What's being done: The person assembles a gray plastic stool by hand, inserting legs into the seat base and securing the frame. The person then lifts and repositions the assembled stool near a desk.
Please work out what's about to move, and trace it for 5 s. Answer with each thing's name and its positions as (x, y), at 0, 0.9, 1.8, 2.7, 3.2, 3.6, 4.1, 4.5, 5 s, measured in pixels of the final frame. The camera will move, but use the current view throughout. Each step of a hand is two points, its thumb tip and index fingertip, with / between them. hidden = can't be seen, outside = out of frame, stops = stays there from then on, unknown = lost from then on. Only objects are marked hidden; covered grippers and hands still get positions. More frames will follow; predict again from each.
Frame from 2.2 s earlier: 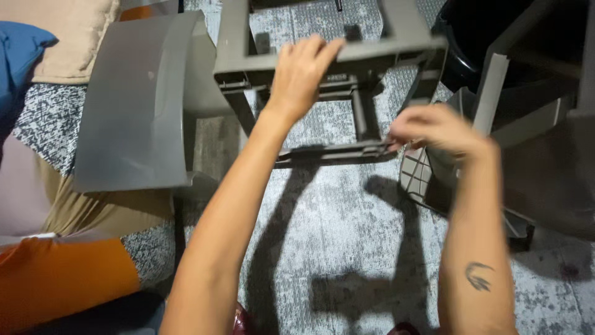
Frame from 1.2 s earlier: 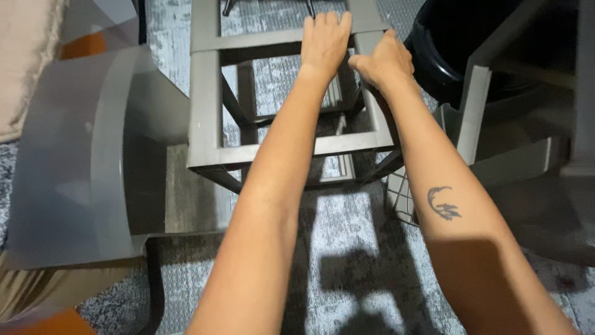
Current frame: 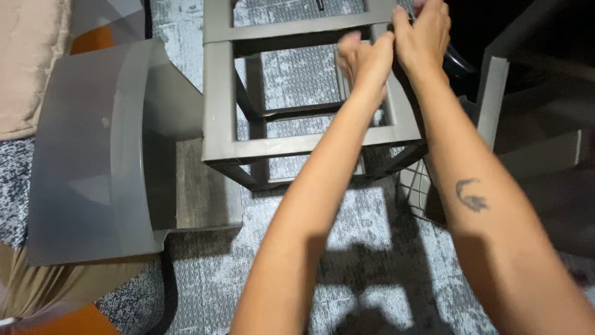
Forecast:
gray plastic four-legged frame with red mark: (311, 126) (308, 132) (312, 135) (305, 152) (304, 152) (305, 130) (277, 106) (252, 83) (197, 38)
gray plastic four-legged frame: (302, 28) (297, 22) (304, 31) (319, 36) (382, 25) (392, 34) (375, 30) (340, 8) outside
left hand: (390, 39)/(357, 38) (410, 50)/(406, 56) (419, 67)/(399, 56) (433, 115)/(411, 100) (432, 146)/(410, 104) (385, 187)/(387, 149) (342, 150)/(351, 114) (321, 149)/(332, 107) (271, 160)/(301, 92)
right hand: (397, 10)/(419, 3) (363, 10)/(382, 2) (412, 35)/(403, 28) (411, 29)/(425, 25) (425, 20)/(438, 8) (417, 42)/(433, 30) (403, 38)/(408, 37) (372, 19)/(379, 20) outside

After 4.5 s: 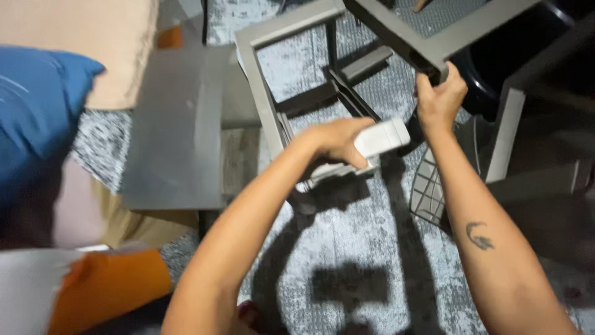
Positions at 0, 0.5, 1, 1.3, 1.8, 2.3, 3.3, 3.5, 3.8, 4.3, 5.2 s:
gray plastic four-legged frame with red mark: (311, 102) (296, 68) outside outside hidden hidden hidden hidden hidden hidden hidden
gray plastic four-legged frame: (404, 61) outside outside hidden hidden hidden hidden hidden hidden hidden hidden
left hand: (362, 169)/(375, 134) (344, 175)/(372, 125) (335, 187)/(392, 89) unknown
right hand: (423, 71)/(428, 72) (447, 27)/(466, 11) outside unknown

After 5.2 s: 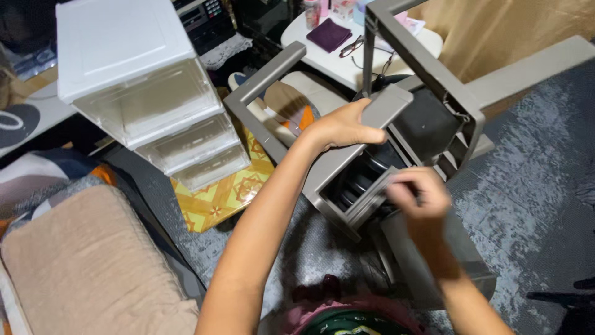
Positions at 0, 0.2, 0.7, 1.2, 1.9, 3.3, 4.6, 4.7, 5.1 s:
gray plastic four-legged frame with red mark: (316, 140) (313, 146) (307, 114) (289, 81) (181, 22) (178, 53) hidden hidden hidden
left hand: (381, 138)/(378, 107) (383, 138)/(377, 106) (338, 81)/(328, 30) (81, 5)/outside (9, 9)/(11, 1) (71, 59)/(64, 38) outside (16, 84)/(13, 75) (52, 118)/(45, 111)
right hand: (394, 186)/(398, 175) (340, 192)/(337, 169) (275, 150)/(278, 130) (218, 96)/(227, 73) (106, 54)/(119, 27) (59, 105)/(73, 63) outside outside outside/(8, 70)

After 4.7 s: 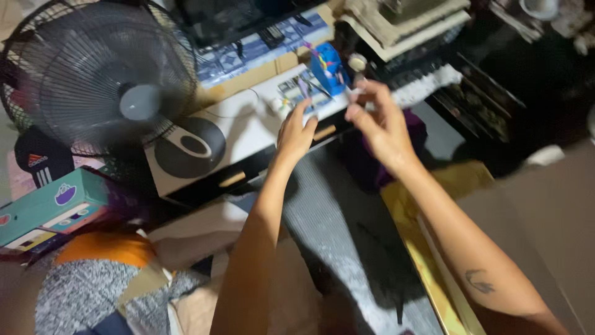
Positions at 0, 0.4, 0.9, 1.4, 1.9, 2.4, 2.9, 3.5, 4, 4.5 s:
left hand: (315, 117)/(307, 97) (270, 130)/(258, 114) (221, 150)/(207, 133) (228, 147)/(213, 131) (353, 104)/(346, 81) (514, 110)/(564, 71) outside outside outside outside
right hand: (353, 111)/(357, 87) (282, 98)/(285, 78) (254, 86)/(258, 75) (286, 79)/(291, 71) (349, 71)/(349, 59) (549, 114)/(555, 88) outside outside outside outside

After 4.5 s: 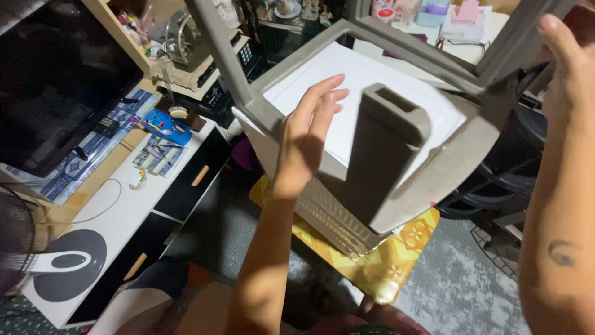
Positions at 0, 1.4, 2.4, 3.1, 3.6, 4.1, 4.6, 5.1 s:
gray plastic four-legged frame with red mark: (367, 112) (357, 93) (339, 93) (402, 191) (441, 230) (518, 256) (554, 262) (565, 283)
left hand: (326, 94)/(339, 78) (361, 181)/(319, 150) (467, 210)/(453, 222) outside outside outside outside outside
right hand: (548, 26)/(557, 9) (480, 26)/(474, 30) (519, 11)/(513, 6) outside outside outside outside outside

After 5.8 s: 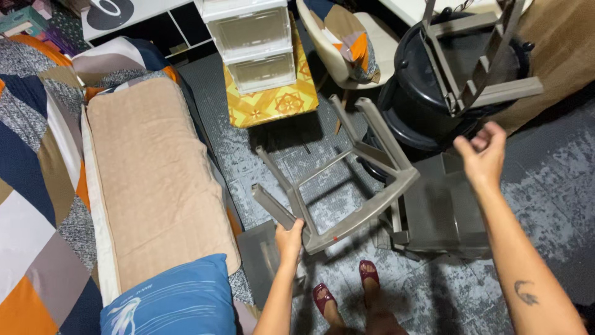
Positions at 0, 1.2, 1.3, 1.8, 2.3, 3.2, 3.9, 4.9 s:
gray plastic four-legged frame with red mark: (339, 191) (351, 144) (349, 146) (311, 164) (283, 186) (369, 204) (448, 236) (426, 280)
gray plastic four-legged frame: (474, 56) (524, 16) (529, 11) (482, 68) (435, 125) (563, 229) outside outside
left hand: (299, 219)/(295, 218) (337, 195)/(337, 198) (336, 195)/(338, 197) (308, 213)/(314, 212) (276, 232)/(285, 232) (364, 216)/(352, 219) (483, 238)/(453, 211) (532, 262)/(487, 217)
right hand: (456, 140)/(486, 125) (536, 33)/(539, 28) (564, 21)/(566, 19) (535, 91)/(546, 85) (443, 182)/(446, 183) outside outside outside

